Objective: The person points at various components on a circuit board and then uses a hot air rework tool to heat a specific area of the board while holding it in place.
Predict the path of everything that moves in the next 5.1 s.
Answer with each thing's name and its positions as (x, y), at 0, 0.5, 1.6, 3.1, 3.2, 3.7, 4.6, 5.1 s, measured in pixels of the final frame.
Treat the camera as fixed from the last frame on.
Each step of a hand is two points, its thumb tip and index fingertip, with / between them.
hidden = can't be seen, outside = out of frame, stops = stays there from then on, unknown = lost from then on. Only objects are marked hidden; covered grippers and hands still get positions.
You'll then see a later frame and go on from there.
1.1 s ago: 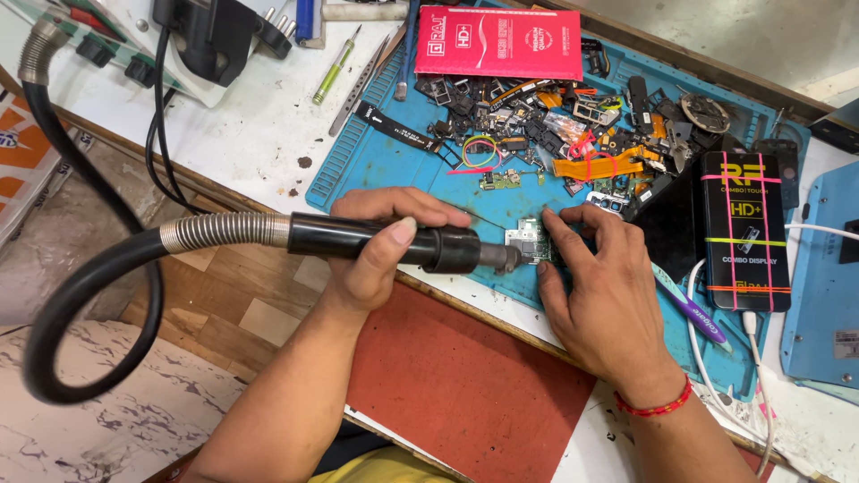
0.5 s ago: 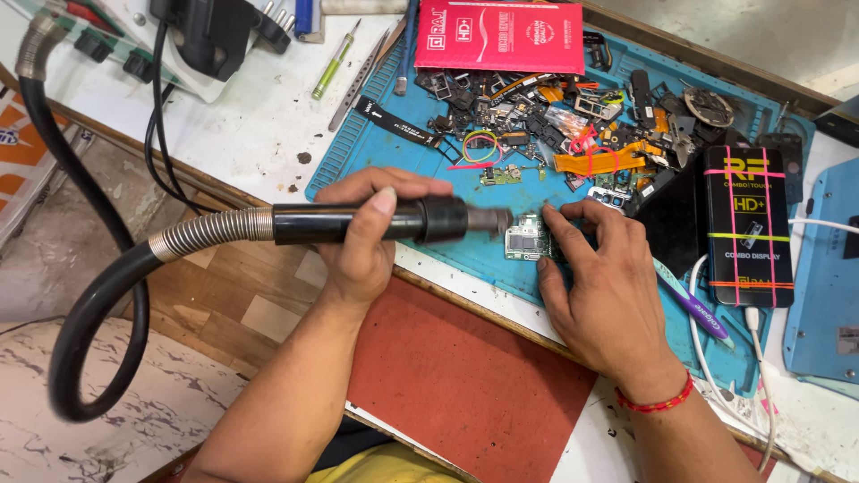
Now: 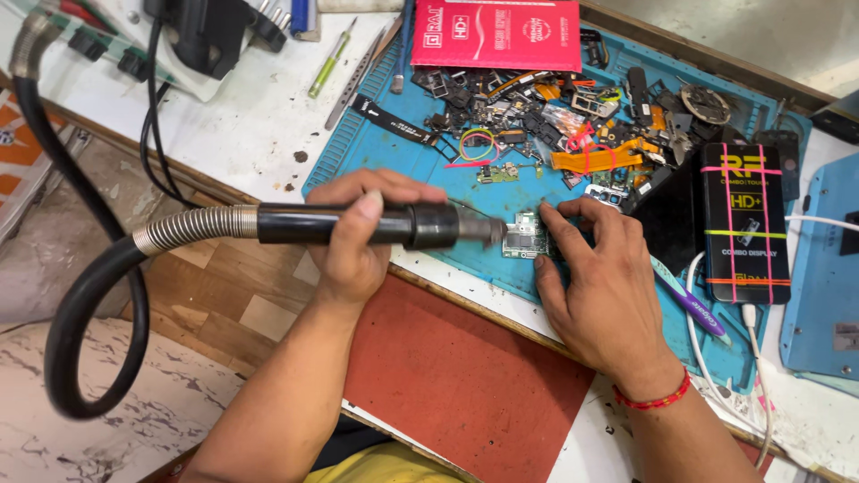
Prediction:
black hot air rework gun with hose: (372, 224) (382, 235) (353, 227) (383, 239) (376, 230) (384, 222) (389, 232) (389, 235)
left hand: (376, 205)/(412, 205) (379, 208)/(413, 211) (354, 201)/(391, 205) (384, 214)/(418, 213) (382, 210)/(418, 209) (393, 215)/(423, 210) (385, 204)/(417, 206) (383, 207)/(416, 204)

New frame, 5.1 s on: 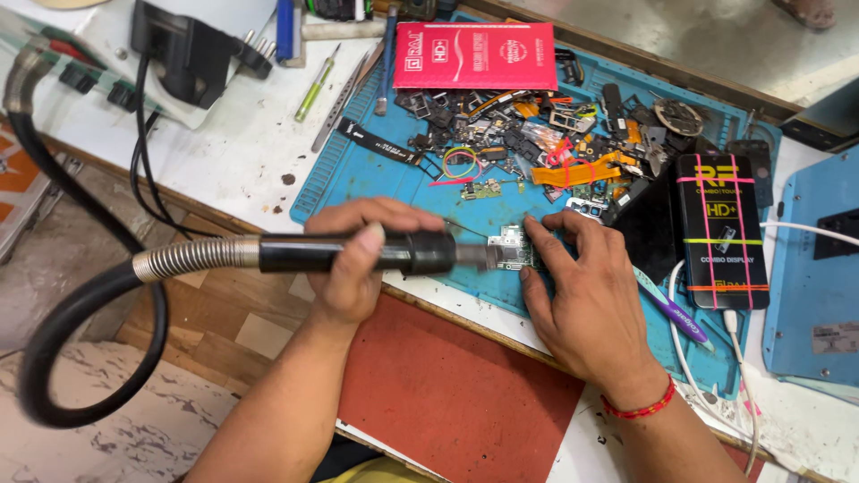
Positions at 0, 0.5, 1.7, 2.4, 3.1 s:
black hot air rework gun with hose: (373, 252) (373, 243) (371, 248) (368, 243) (458, 285)
left hand: (366, 226)/(399, 221) (372, 231)/(404, 226) (374, 234)/(406, 229) (365, 231)/(398, 226) (446, 306)/(446, 256)
right hand: (524, 274)/(529, 223) (524, 276)/(527, 224) (527, 280)/(528, 226) (528, 279)/(529, 224) (494, 283)/(501, 247)

